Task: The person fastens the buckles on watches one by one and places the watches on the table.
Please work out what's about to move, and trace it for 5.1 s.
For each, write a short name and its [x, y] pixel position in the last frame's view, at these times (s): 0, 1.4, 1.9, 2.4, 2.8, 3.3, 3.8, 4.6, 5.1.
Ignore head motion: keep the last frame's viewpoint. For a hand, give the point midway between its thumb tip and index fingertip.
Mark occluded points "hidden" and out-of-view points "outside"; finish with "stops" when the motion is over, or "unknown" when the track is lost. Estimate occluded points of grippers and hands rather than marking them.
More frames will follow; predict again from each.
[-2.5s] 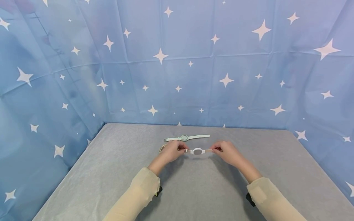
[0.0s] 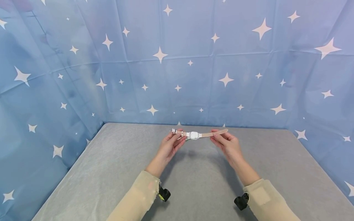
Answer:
white wristwatch: [194, 136] [196, 143] [196, 147] [196, 151] [197, 151] [198, 149] [201, 152] stops
left hand: [186, 132] [189, 135] [188, 135] [190, 136] [190, 138] [190, 138] [192, 139] [193, 140] [195, 140]
right hand: [218, 132] [220, 135] [215, 137] [209, 140] [209, 139] [214, 134] [208, 139] [202, 146] [202, 145]

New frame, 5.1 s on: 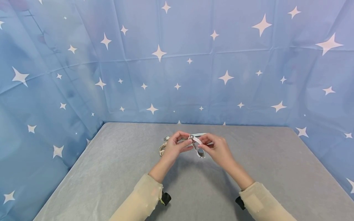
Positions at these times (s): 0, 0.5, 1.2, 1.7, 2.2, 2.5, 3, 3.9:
left hand: [195, 139] [196, 140] [198, 142] [199, 145] [198, 142] [198, 142] [196, 140] [194, 137]

